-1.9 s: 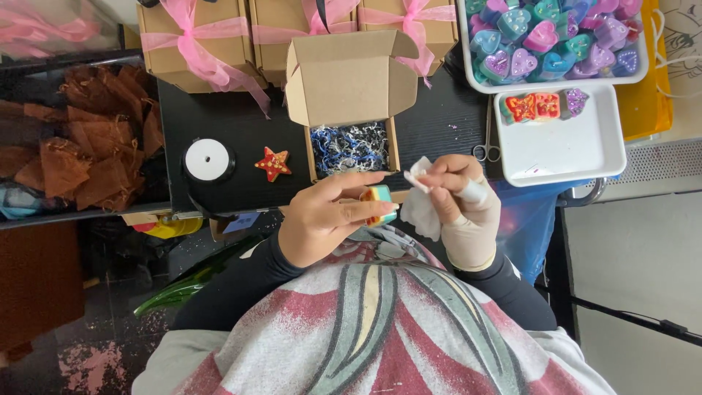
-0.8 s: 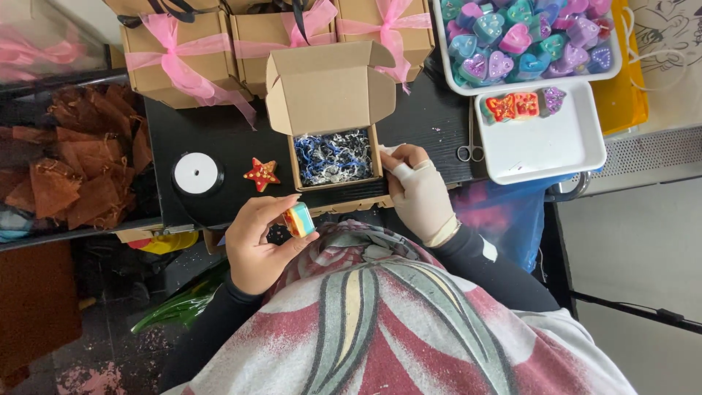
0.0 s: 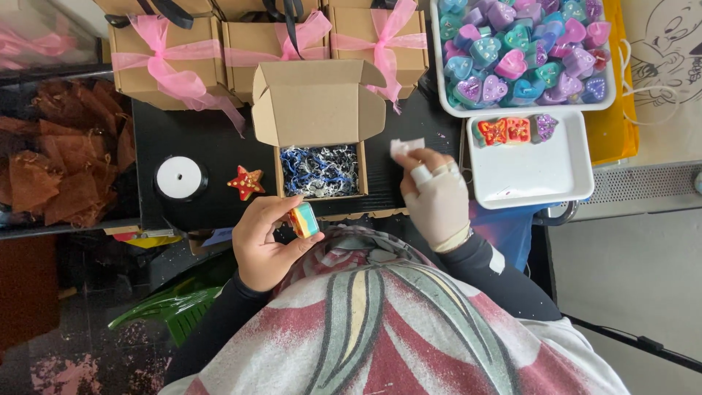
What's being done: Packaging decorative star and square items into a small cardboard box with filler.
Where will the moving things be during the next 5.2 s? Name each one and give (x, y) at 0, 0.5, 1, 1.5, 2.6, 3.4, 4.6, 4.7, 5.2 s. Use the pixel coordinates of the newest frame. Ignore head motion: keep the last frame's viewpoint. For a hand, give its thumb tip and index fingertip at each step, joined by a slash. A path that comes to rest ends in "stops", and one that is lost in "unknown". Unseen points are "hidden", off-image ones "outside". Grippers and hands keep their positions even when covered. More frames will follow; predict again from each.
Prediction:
square layered soap with yellow and red top: (303, 221) (303, 225) (256, 213) (246, 214) (230, 208) stops
white wiping cloth: (407, 148) (407, 119) (437, 136) stops
brown organza drawstring pouch: hidden hidden hidden hidden hidden hidden (188, 191) (227, 210) (277, 243)
left hand: (319, 235)/(298, 196) (323, 241)/(302, 200) (278, 229)/(255, 190) (268, 228)/(250, 196) (156, 162)/(150, 154) (112, 167)/(105, 150) (197, 212)/(149, 192) (236, 230)/(196, 199) (279, 252)/(268, 207)
right hand: (409, 177)/(400, 156) (422, 146)/(400, 124) (486, 124)/(481, 108) (419, 155)/(421, 147) (412, 154)/(410, 148) (406, 155)/(399, 150) (357, 186)/(357, 189) (324, 218)/(309, 214) (302, 261)/(304, 257)

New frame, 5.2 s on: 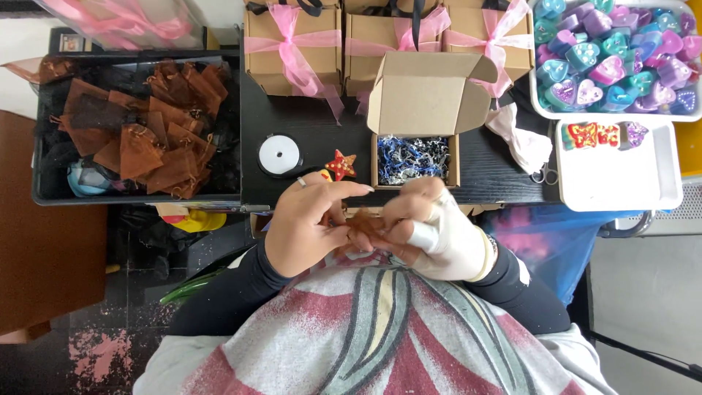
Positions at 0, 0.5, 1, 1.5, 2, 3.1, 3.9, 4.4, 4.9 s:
red star-shaped soap: (341, 166) (341, 166) (341, 166) (341, 166) hidden (382, 218) (382, 208) (369, 207) (368, 202)
brown organza drawstring pouch: (365, 226) (372, 242) (343, 243) (332, 255) (321, 226) (362, 216) (366, 211) (365, 209) (367, 203)
left hand: (361, 235)/(364, 191) (284, 194)/(293, 181) (328, 227)/(344, 186) (346, 280)/(355, 254) (322, 238)/(322, 216) (363, 236)/(376, 189) (366, 234)/(376, 175) (370, 229)/(375, 175) (380, 228)/(372, 168)
right hand: (384, 247)/(394, 242) (388, 258)/(412, 251) (371, 272)/(389, 249) (370, 291)/(365, 264) (355, 181)/(332, 151) (387, 240)/(386, 196) (381, 233)/(387, 187) (368, 232)/(383, 189) (371, 226)/(383, 191)

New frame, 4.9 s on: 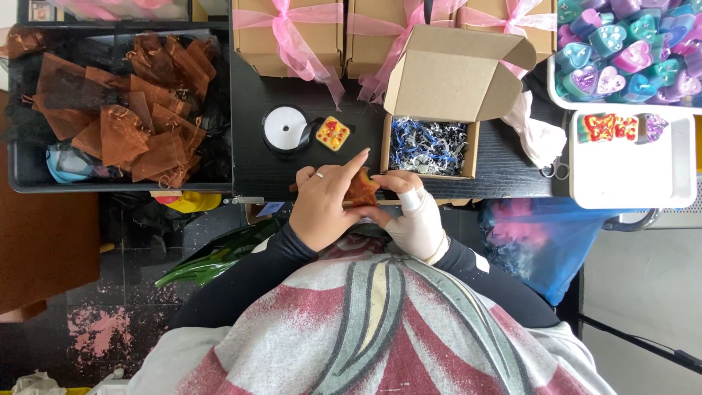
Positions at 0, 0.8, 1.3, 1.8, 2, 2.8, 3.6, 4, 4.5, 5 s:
red star-shaped soap: (362, 189) (355, 185) (351, 196) (354, 192) (353, 195) (353, 193) (359, 187) (356, 184) (376, 171) (430, 146)
brown organza drawstring pouch: (361, 190) (355, 183) (351, 195) (356, 187) (353, 192) (357, 184) (361, 182) (356, 181) (378, 170) (432, 145)
left hand: (375, 216)/(366, 152) (370, 204)/(365, 148) (345, 170)/(356, 153) (345, 166)/(358, 148) (352, 163)/(359, 151) (347, 160)/(350, 159) (332, 153)/(324, 154) (334, 161)/(325, 140) (318, 160)/(304, 137) (317, 157)/(306, 138)
right hand: (364, 214)/(378, 178) (370, 190)/(374, 180) (367, 180)/(361, 177) (373, 178)/(366, 167) (367, 184)/(364, 170) (374, 187)/(389, 162) (413, 195)/(404, 187) (366, 173)/(371, 136) (400, 159)/(400, 143) (459, 136)/(461, 122)

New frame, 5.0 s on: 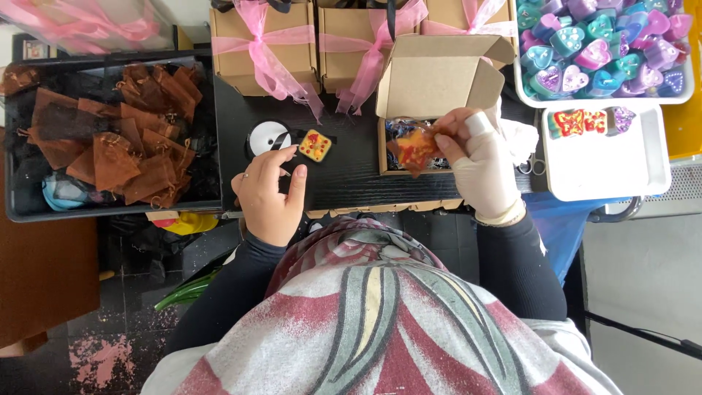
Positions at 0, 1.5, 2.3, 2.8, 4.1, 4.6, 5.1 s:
square layered soap with yellow and red top: (315, 146) (334, 168) (405, 198) (398, 201) (396, 190) (392, 199) (367, 198)
brown organza drawstring pouch: hidden hidden (334, 186) (344, 194) (361, 210) (355, 195) (361, 199)
left hand: (305, 167)/(294, 150) (342, 189)/(324, 158) (340, 192)/(336, 141) (364, 202)/(330, 129) (381, 253)/(368, 160) (357, 207)/(362, 173) (359, 220)/(370, 173)
right hand: (441, 139)/(442, 125) (412, 177)/(421, 154) (418, 217)/(399, 178) (409, 224)/(392, 179) (403, 218)/(399, 166) (394, 224)/(403, 186) (368, 223)/(374, 185)

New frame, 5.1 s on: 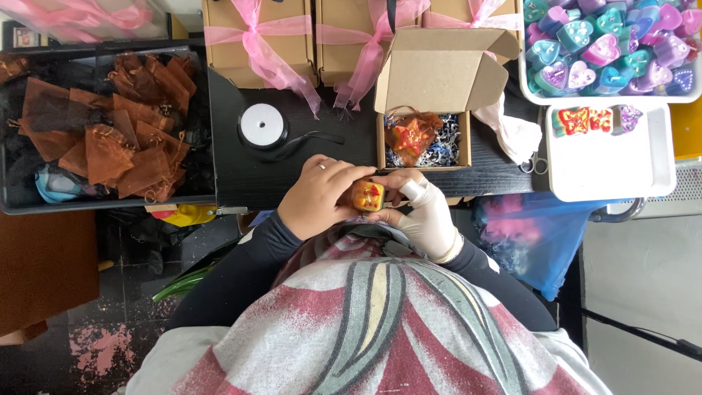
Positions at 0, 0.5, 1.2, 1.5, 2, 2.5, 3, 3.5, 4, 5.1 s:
square layered soap with yellow and red top: (367, 195) (350, 192) (345, 196) (342, 188) (345, 180) (344, 181) (389, 198) (460, 160) (428, 172) (421, 169)
red star-shaped soap: (411, 136) (411, 136) (411, 136) (411, 136) (411, 136) (411, 136) (411, 136) (411, 136) (397, 161) (390, 166)
brown organza drawstring pouch: (415, 135) (415, 135) (415, 135) (415, 135) (415, 135) (415, 135) (415, 135) (415, 135) (399, 157) (393, 162)
brown organza drawstring pouch: (362, 195) (351, 191) (350, 186) (349, 180) (349, 178) (349, 178) (396, 194) (465, 154) (428, 167) (422, 168)
small cardboard box with shredded filler: (426, 117) (426, 117) (426, 117) (426, 117) (426, 117) (426, 117) (426, 117) (422, 126) (409, 140) (406, 142)
left hand: (359, 217)/(371, 169) (363, 209)/(365, 167) (356, 170)/(362, 159) (347, 154)/(353, 144) (332, 130)/(340, 113) (348, 197)/(328, 136) (390, 211)/(392, 170) (393, 178)/(391, 175) (390, 177)/(391, 152) (381, 177)/(393, 144)
right hand: (369, 220)/(376, 181) (363, 213)/(371, 189) (359, 196)/(359, 187) (363, 186)/(373, 170) (386, 205)/(395, 192) (379, 201)/(389, 190) (403, 203)/(426, 186) (483, 148)/(505, 140) (439, 156)/(454, 146) (422, 180)/(428, 150)

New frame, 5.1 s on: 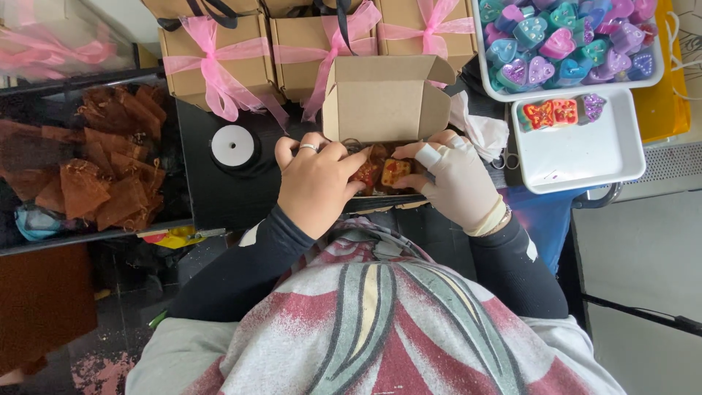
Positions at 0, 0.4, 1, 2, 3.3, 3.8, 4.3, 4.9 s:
small cardboard box with shredded filler: (378, 147) (376, 147) (377, 146) (377, 145) (378, 197) (369, 198) (371, 196) (376, 203)
left hand: (358, 184)/(366, 150) (362, 185)/(360, 150) (361, 184)/(345, 152) (362, 205)/(315, 124) (363, 228)/(338, 167) (351, 224)/(315, 150) (353, 224)/(308, 144) (362, 226)/(352, 206)
right hand: (399, 183)/(401, 153) (406, 175)/(419, 151) (403, 199)/(416, 181) (405, 211)/(431, 172) (403, 219)/(431, 154) (396, 229)/(424, 150) (391, 223)/(442, 144) (398, 219)/(423, 192)

